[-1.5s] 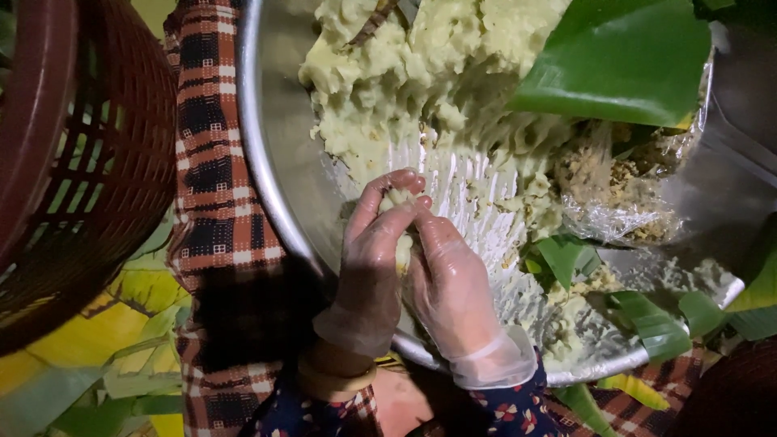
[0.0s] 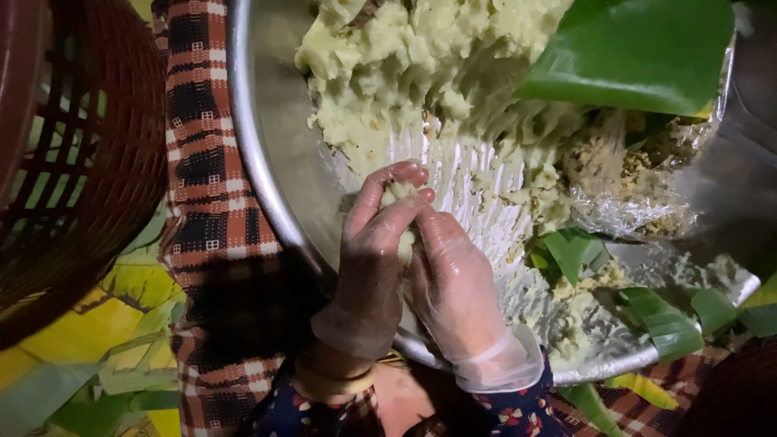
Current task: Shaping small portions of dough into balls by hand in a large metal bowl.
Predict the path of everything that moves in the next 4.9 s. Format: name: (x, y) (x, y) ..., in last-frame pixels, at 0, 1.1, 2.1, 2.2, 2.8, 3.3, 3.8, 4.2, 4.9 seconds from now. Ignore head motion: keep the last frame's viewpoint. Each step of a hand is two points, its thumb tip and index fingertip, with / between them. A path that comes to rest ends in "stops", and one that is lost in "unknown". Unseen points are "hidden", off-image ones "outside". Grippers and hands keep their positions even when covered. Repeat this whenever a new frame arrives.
left hand: (423, 218)/(443, 211) (415, 211)/(428, 177) (420, 216)/(433, 178) (418, 216)/(434, 176) (417, 211)/(432, 179) (412, 205)/(431, 172) (386, 226)/(397, 174) (383, 210)/(381, 158) (430, 199)/(418, 175)
right hand: (416, 245)/(406, 201) (433, 217)/(398, 226) (426, 229)/(402, 230) (407, 253)/(400, 236) (433, 223)/(401, 232) (414, 256)/(402, 203) (401, 246)/(404, 181) (420, 240)/(437, 166) (428, 228)/(429, 181)

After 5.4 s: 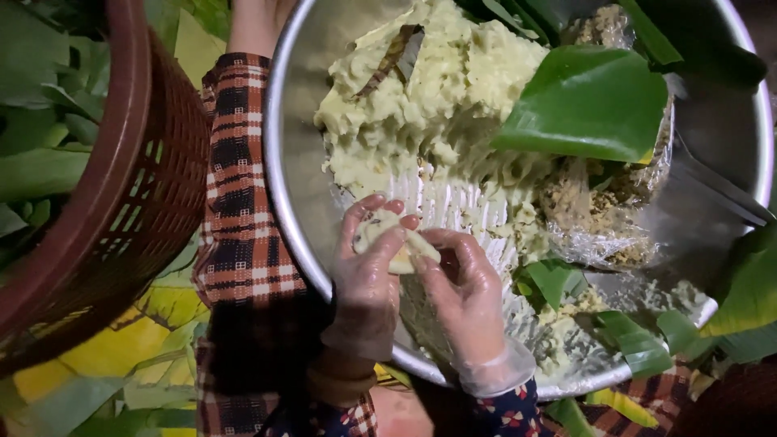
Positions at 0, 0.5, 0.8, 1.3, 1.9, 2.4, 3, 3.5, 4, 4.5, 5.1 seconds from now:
small portion of pale green dough: (396, 242) (374, 245) (390, 250) (407, 268) (419, 251) (412, 262) hidden hidden hidden hidden hidden
left hand: (399, 241)/(379, 198) (380, 243)/(355, 195) (384, 251)/(388, 212) (401, 251)/(427, 206) (412, 242)/(438, 207) (404, 234)/(435, 210) (417, 234)/(436, 213) (416, 240)/(440, 220) (417, 243)/(443, 228) (415, 239)/(438, 218) (421, 241)/(453, 230)
right hand: (416, 264)/(421, 237) (405, 271)/(399, 261) (409, 279)/(402, 260) (417, 264)/(412, 240) (416, 264)/(420, 231) (421, 267)/(420, 230) (411, 269)/(415, 229) (412, 274)/(412, 231) (412, 282)/(409, 236) (412, 280)/(409, 237) (426, 262)/(406, 249)

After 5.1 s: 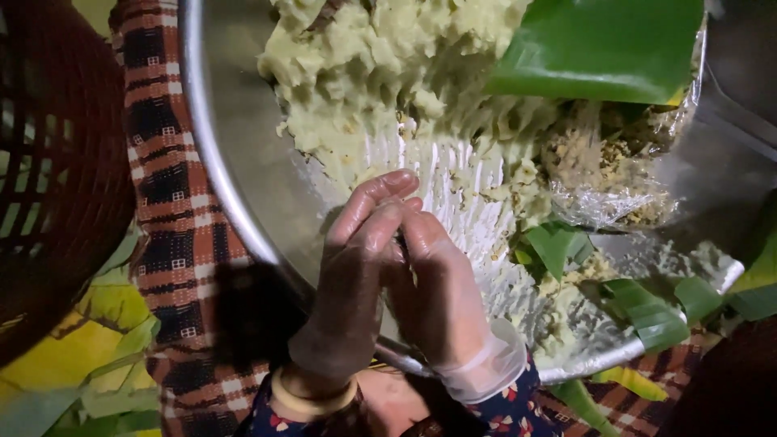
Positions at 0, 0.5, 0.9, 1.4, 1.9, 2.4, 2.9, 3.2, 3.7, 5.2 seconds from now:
left hand: (384, 216)/(427, 198) (391, 217)/(419, 184) (389, 213)/(419, 187) (410, 242)/(412, 212) (384, 210)/(424, 195) (408, 226)/(435, 213) (419, 238)/(429, 206) (403, 232)/(423, 204) (387, 214)/(429, 202) (391, 209)/(420, 182)
right hand: (398, 237)/(375, 222) (376, 261)/(367, 247) (385, 259)/(377, 231) (381, 262)/(372, 226) (381, 261)/(381, 235) (381, 264)/(371, 230) (390, 267)/(382, 226) (387, 263)/(378, 225) (385, 265)/(380, 235) (407, 255)/(395, 241)

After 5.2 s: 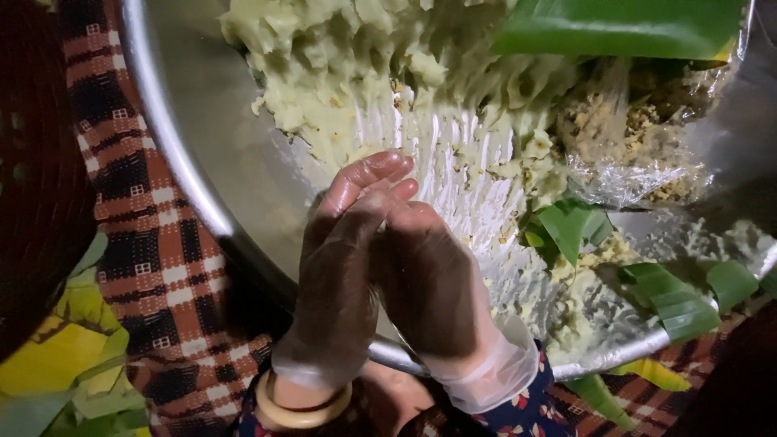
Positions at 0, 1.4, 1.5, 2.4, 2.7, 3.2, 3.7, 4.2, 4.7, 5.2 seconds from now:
small portion of pale green dough: hidden hidden hidden (378, 229) (381, 212) (370, 210) (351, 211) (363, 217) (366, 229) (373, 238)
left hand: (373, 196)/(409, 163) (367, 200)/(398, 160) (368, 200)/(401, 162) (389, 241)/(414, 203) (391, 237)/(406, 194) (371, 209)/(374, 143) (332, 206)/(359, 155) (355, 219)/(370, 163) (358, 213)/(358, 169) (397, 199)/(375, 182)
right hand: (397, 245)/(383, 229) (360, 254)/(356, 220) (366, 250)/(356, 213) (381, 242)/(376, 204) (363, 253)/(373, 160) (362, 254)/(374, 146) (341, 250)/(356, 159) (374, 236)/(375, 177) (398, 225)/(427, 139) (377, 226)/(367, 190)

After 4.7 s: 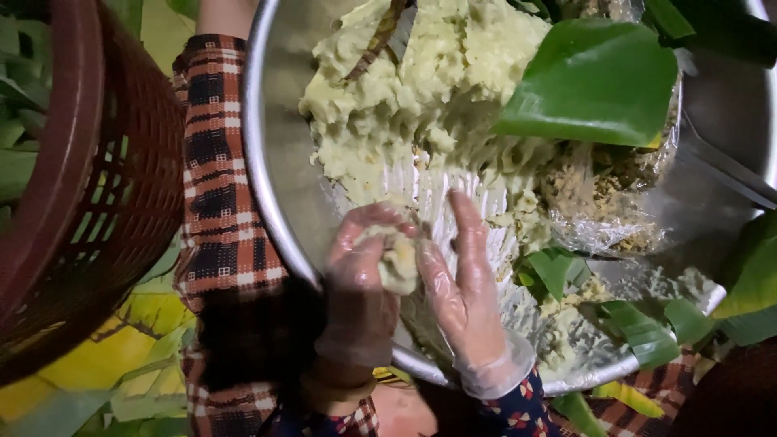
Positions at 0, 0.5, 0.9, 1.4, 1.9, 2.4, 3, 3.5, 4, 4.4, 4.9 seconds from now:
small portion of pale green dough: (396, 259) (406, 264) (397, 246) (413, 252) (405, 253) (400, 255) (395, 258) hidden hidden hidden hidden
left hand: (390, 246)/(392, 210) (425, 235)/(414, 220) (397, 240)/(407, 200) (412, 240)/(426, 216) (401, 230)/(422, 196) (404, 230)/(422, 198) (384, 250)/(407, 212) (398, 233)/(424, 201) (398, 231)/(423, 203) (402, 237)/(424, 204) (406, 241)/(424, 201)
right hand: (430, 253)/(452, 190) (408, 256)/(400, 227) (388, 272)/(399, 200) (403, 267)/(400, 225) (387, 269)/(395, 203) (393, 270)/(395, 204) (385, 282)/(391, 210) (396, 262)/(396, 222) (400, 267)/(396, 224) (389, 273)/(385, 230) (391, 282)/(380, 226)

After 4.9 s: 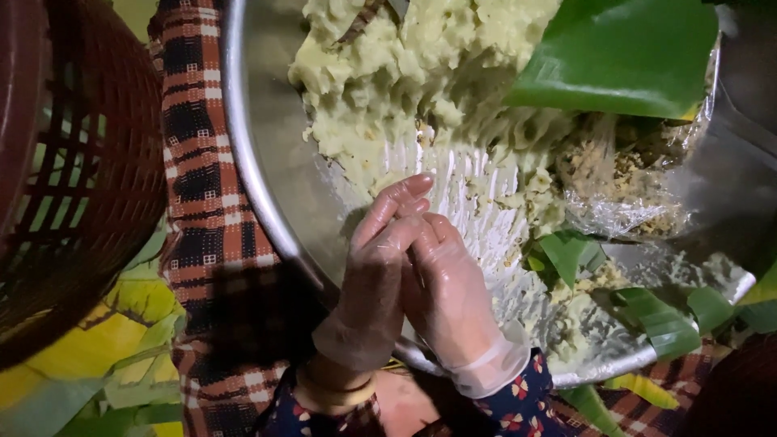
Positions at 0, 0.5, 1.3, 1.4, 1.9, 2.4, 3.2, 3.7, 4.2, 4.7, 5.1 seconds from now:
left hand: (413, 230)/(433, 187) (413, 232)/(435, 191) (413, 237)/(436, 193) (413, 236)/(434, 195) (414, 241)/(437, 193) (412, 237)/(436, 200) (420, 237)/(441, 199) (430, 231)/(443, 195) (428, 229)/(443, 197) (431, 228)/(456, 223) (431, 228)/(446, 197)
right hand: (396, 272)/(386, 214) (398, 267)/(389, 243) (402, 264)/(396, 237) (406, 254)/(391, 242) (408, 256)/(390, 242) (414, 251)/(393, 240) (405, 259)/(394, 246) (420, 251)/(403, 244) (422, 261)/(401, 237) (427, 256)/(404, 238) (425, 255)/(402, 246)

